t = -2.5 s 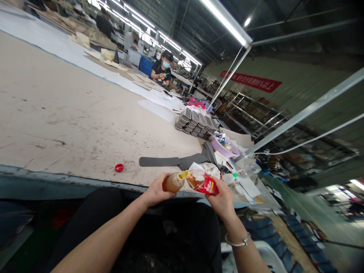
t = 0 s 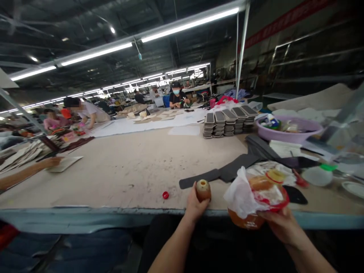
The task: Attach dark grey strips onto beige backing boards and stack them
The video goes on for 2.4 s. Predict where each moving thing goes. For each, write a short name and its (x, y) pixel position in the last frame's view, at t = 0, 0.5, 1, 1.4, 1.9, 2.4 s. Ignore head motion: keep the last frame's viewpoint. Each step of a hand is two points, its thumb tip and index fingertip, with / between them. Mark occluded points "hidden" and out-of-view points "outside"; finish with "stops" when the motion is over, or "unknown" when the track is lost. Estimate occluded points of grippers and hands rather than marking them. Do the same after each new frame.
large plastic bottle with red label: (257, 199) (251, 205) (246, 212) (242, 219) (237, 227) (237, 227)
red round bottle cap: (166, 195) (166, 195) (166, 191) (167, 186) (216, 193) (214, 200)
left hand: (208, 201)/(197, 183) (198, 196)/(191, 183) (165, 200)/(166, 192) (171, 190)/(170, 180) (221, 199)/(214, 188) (217, 206)/(212, 195)
right hand: (259, 211)/(257, 192) (258, 212)/(253, 184) unknown

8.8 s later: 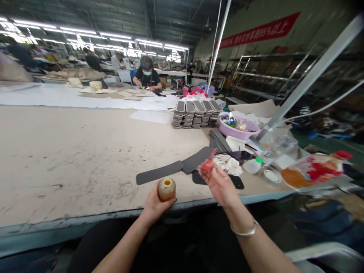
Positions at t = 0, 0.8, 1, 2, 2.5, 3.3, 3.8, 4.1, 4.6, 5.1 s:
small amber glue squeeze bottle: (167, 190) (166, 196) (167, 198) (173, 227) (168, 216) (167, 220) (165, 231) (168, 222) (166, 202) (165, 200)
red pointed nozzle cap: (209, 163) (169, 182) (169, 184) (179, 207) (173, 197) (170, 197) (173, 199) (175, 193) (174, 188) (172, 185)
left hand: (175, 198)/(166, 181) (172, 207)/(170, 185) (171, 211)/(171, 188) (168, 249)/(184, 219) (172, 232)/(181, 207) (169, 231)/(179, 212) (157, 236)/(182, 231) (172, 228)/(178, 211) (177, 208)/(170, 191) (178, 207)/(171, 192)
right hand: (214, 170)/(209, 163) (173, 188)/(169, 179) (173, 191)/(170, 182) (188, 223)/(164, 197) (175, 213)/(165, 198) (187, 218)/(167, 179) (174, 214)/(162, 206) (172, 205)/(165, 200) (168, 196)/(166, 189) (167, 195)/(169, 175)

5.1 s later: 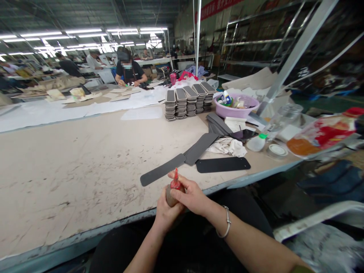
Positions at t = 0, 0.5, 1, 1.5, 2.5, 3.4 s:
small amber glue squeeze bottle: (172, 197) (177, 214) (179, 212) (166, 202) (196, 161) (182, 176)
red pointed nozzle cap: (176, 182) (176, 183) (176, 186) (155, 187) (182, 150) (160, 176)
dark grey rounded strip: (163, 170) (163, 170) (163, 170) (163, 170) (164, 170) (155, 182)
left hand: (186, 201)/(177, 188) (169, 212)/(188, 205) (185, 216)/(187, 198) (169, 208)/(165, 185) (147, 180)/(142, 177) (136, 195)/(133, 193)
right hand: (172, 193)/(171, 173) (182, 189)/(168, 182) (175, 191)/(169, 192) (185, 177)/(173, 171) (205, 154)/(195, 155) (185, 175)/(188, 167)

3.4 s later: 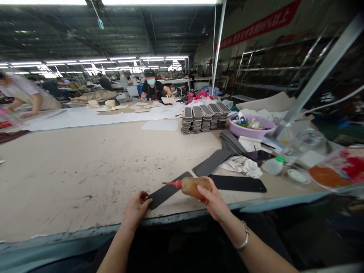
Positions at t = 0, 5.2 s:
small amber glue squeeze bottle: (196, 187) (209, 193)
red pointed nozzle cap: (176, 184) (192, 183)
dark grey rounded strip: (168, 190) (178, 199)
right hand: (200, 187)/(202, 179) (217, 190)/(213, 188)

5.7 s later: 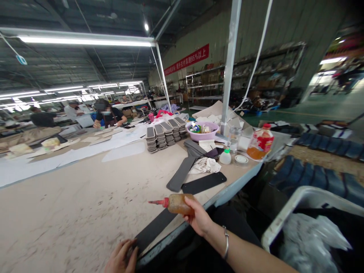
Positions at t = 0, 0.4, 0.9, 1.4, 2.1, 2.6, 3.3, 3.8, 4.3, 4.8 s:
small amber glue squeeze bottle: (181, 204) (181, 205) (182, 205) (181, 205) (170, 225) (159, 236) (168, 225) (186, 204) (170, 225) (157, 246)
red pointed nozzle cap: (163, 202) (163, 203) (164, 203) (164, 203) (152, 231) (140, 242) (152, 226) (173, 203) (152, 228) (138, 250)
left hand: (137, 249)/(136, 242) (135, 248)/(135, 242) (133, 254)/(134, 247) (133, 256)/(137, 250) (135, 258)/(140, 253) (134, 260)/(139, 255) (135, 258)/(139, 256) (135, 259)/(139, 256) stops
right hand: (186, 198)/(184, 197) (186, 198)/(183, 198) (186, 198)/(184, 197) (185, 199)/(183, 198) (172, 231)/(175, 211) (161, 244)/(164, 222) (170, 232)/(171, 214) (186, 208)/(190, 195) (171, 232)/(175, 213) (159, 255)/(160, 231)

